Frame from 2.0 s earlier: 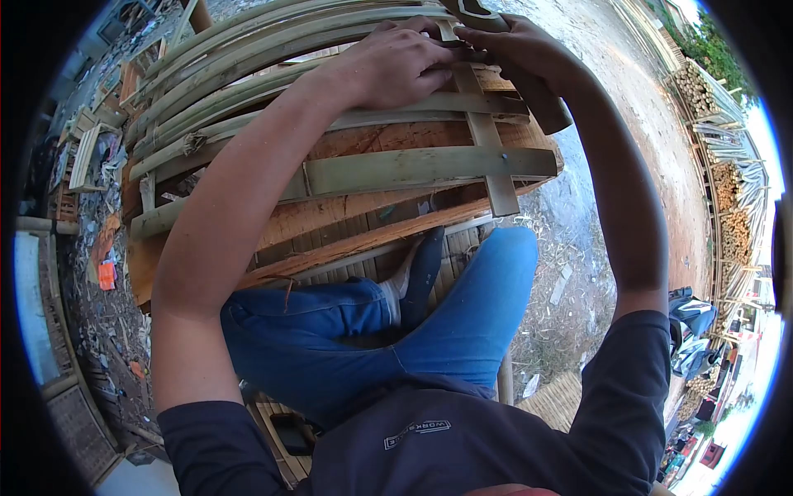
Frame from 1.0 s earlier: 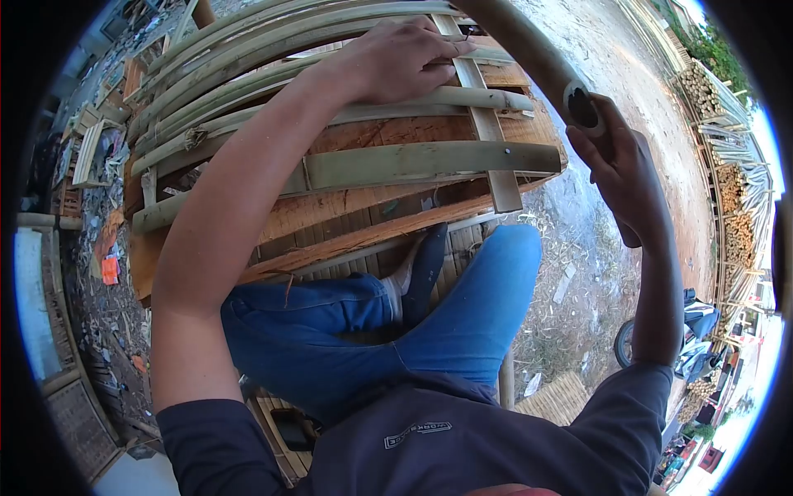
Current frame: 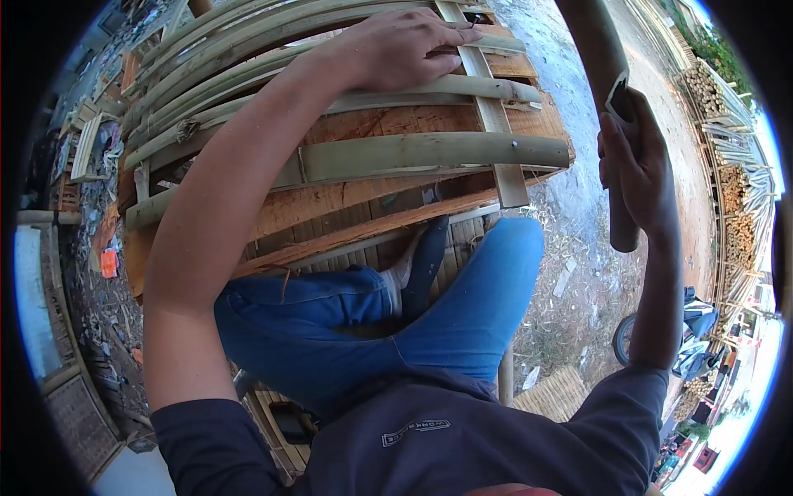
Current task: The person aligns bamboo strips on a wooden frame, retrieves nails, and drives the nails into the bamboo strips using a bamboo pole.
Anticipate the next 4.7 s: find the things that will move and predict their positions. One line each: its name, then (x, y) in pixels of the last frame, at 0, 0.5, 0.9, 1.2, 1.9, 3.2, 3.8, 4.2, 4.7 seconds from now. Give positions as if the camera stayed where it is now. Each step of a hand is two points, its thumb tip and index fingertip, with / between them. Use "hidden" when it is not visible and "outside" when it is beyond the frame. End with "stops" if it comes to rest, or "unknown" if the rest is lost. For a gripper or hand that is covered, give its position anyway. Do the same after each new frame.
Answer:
thick bamboo pole: (610, 84) (607, 73) (594, 77) (601, 73) (607, 70) (632, 61) (579, 72) (565, 82) (581, 74)
right hand: (597, 122)/(596, 101) (601, 109)/(599, 89) (603, 107)/(601, 81) (594, 108)/(586, 87) (599, 103)/(597, 75) (629, 89)/(617, 57) (603, 89)/(595, 64) (594, 96)/(585, 66) (595, 104)/(585, 70)

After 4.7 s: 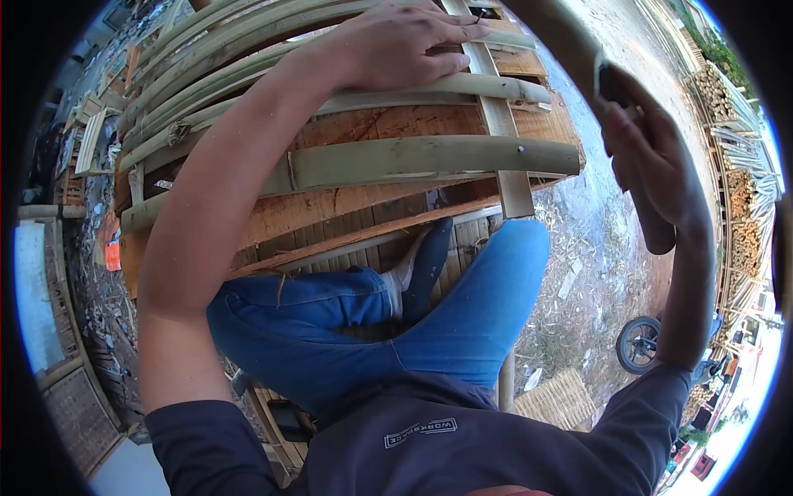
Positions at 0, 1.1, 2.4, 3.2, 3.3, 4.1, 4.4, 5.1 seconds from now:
thick bamboo pole: (595, 74) (629, 64) (601, 98) (603, 77) (570, 85) (614, 57) (632, 59) (592, 75)
right hand: (610, 108)/(599, 70) (627, 82)/(610, 55) (617, 101)/(590, 101) (591, 126)/(603, 63) (587, 131)/(588, 71) (607, 87)/(606, 48) (616, 89)/(614, 51) (604, 105)/(602, 62)

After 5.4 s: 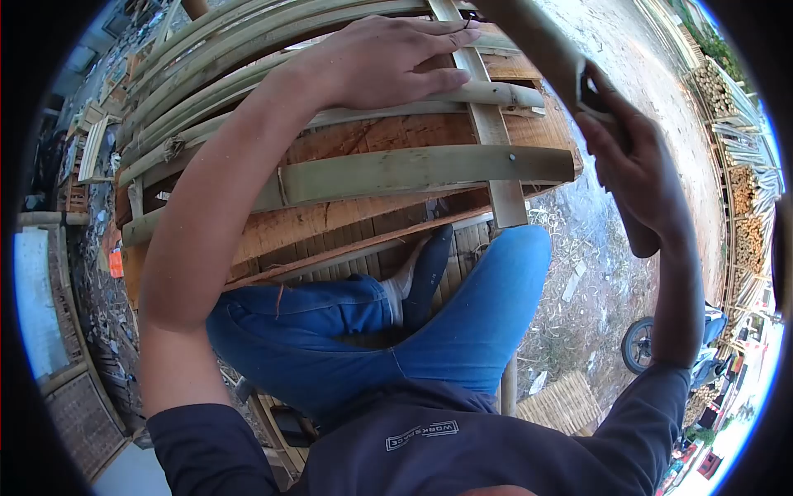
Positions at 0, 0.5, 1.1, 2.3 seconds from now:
thick bamboo pole: (574, 82) (553, 88) (563, 99) (592, 83)
left hand: (461, 74)/(475, 36) (463, 79)/(473, 39) (473, 80)/(473, 32) (476, 90)/(464, 34)

